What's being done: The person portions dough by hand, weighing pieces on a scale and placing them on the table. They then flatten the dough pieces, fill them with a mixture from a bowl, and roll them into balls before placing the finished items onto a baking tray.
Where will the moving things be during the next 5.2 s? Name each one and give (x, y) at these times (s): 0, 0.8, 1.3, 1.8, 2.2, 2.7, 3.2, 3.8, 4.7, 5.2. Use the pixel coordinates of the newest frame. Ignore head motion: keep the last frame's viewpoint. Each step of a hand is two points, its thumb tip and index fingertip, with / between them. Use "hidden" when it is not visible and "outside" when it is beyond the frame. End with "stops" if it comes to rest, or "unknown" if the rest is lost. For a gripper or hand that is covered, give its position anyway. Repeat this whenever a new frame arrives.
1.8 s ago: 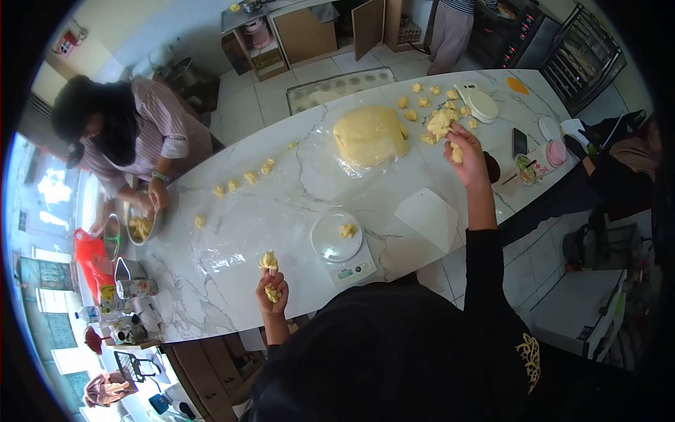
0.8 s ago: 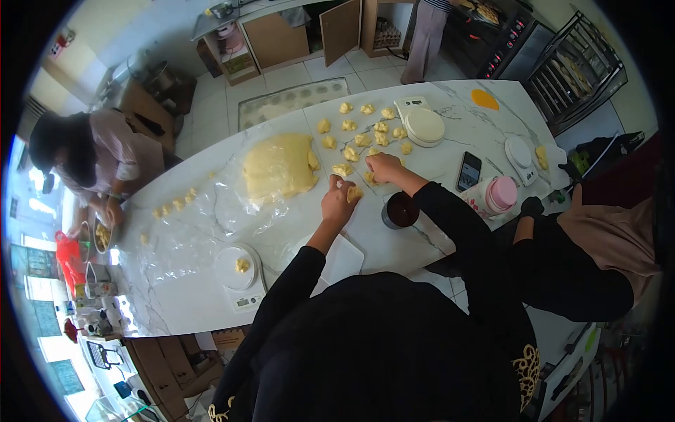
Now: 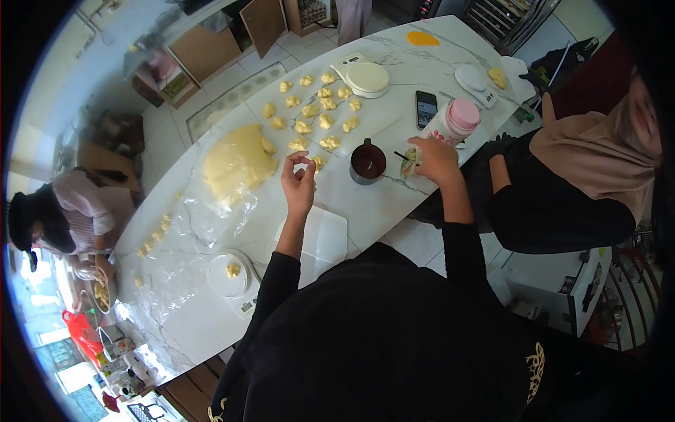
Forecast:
cream kitchen scale: (363, 76) (363, 76) (363, 76) (363, 76) (363, 76) (363, 76) (363, 76) (363, 76) (365, 73) (262, 58)
plastic cup with straw: (412, 162) (439, 157) (430, 159) stops
small dough piece: hidden (453, 187) (367, 82) (321, 71) (313, 76) stops
small dough piece: hidden (305, 214) (296, 176) (260, 115) (263, 94) stops
left hand: (311, 160)/(305, 153) (300, 189)/(299, 182) (295, 174)/(284, 167) (265, 114)/(254, 105) (262, 93)/(261, 84) (247, 101)/(233, 82) (186, 299)/(177, 292) (189, 279)/(183, 273) (203, 322)/(198, 316) (199, 330)/(192, 328)
right hand: (418, 163)/(413, 141) (439, 173)/(462, 156) (362, 66)/(348, 66) (310, 61)/(309, 58) (312, 42)/(309, 40) (316, 43)/(311, 36) (314, 58)/(312, 58) (308, 66)/(307, 60) (369, 84)/(360, 54) (293, 72)/(246, 40)

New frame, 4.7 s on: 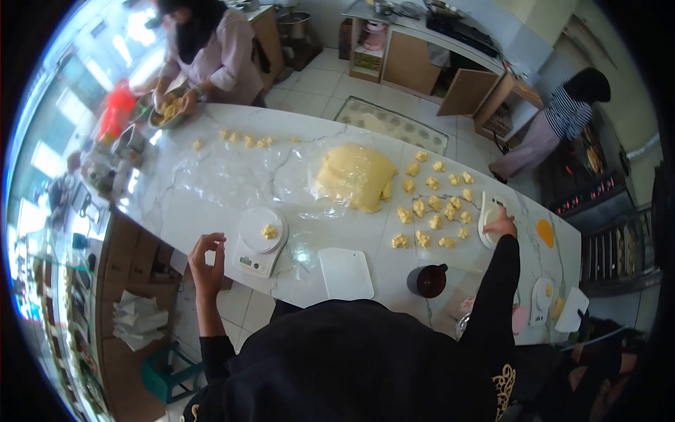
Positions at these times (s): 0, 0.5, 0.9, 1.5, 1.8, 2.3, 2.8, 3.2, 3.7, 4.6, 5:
cream kitchen scale: (491, 219) (455, 146) (179, 204) (179, 226) (189, 224) stops
small dough piece: (197, 145) (197, 145) (197, 145) (197, 145) (197, 145) (199, 145) (196, 145) (190, 149) (182, 156) (148, 226) (154, 229)
small dough piece: (224, 135) (224, 135) (224, 135) (224, 135) (224, 135) hidden hidden hidden hidden (208, 193) (174, 230)
left hand: (219, 243)/(220, 236) (199, 231)/(196, 223) (150, 213)/(148, 207) (180, 171)/(176, 174) (157, 142)/(159, 148) (199, 151)/(198, 138) (198, 142)/(194, 137) (201, 137)/(204, 140) (179, 141)/(181, 141) (139, 220)/(143, 216) (147, 225)/(150, 219)
right hand: (486, 230)/(503, 203) (465, 180)/(465, 123) (206, 224)/(179, 193) (182, 237)/(169, 213) (187, 185)/(185, 169) (208, 142)/(209, 129) (220, 138)/(218, 135) (214, 141)/(221, 136) (227, 146)/(230, 147) (202, 176)/(197, 184) (166, 220)/(163, 221)

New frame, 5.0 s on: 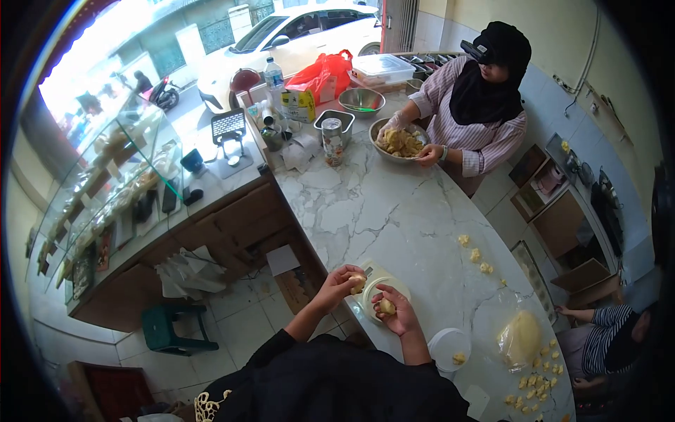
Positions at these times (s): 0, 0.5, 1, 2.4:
small dough piece: (356, 283) (353, 293) (344, 296) (354, 297)
small dough piece: (386, 306) (369, 313) (356, 313) (365, 313)
left hand: (357, 277)/(361, 271) (360, 299)/(357, 282) (350, 301)/(349, 283) (356, 306)/(362, 289)
right hand: (388, 292)/(380, 289) (366, 295)/(356, 289) (352, 294)/(342, 295) (360, 297)/(355, 292)

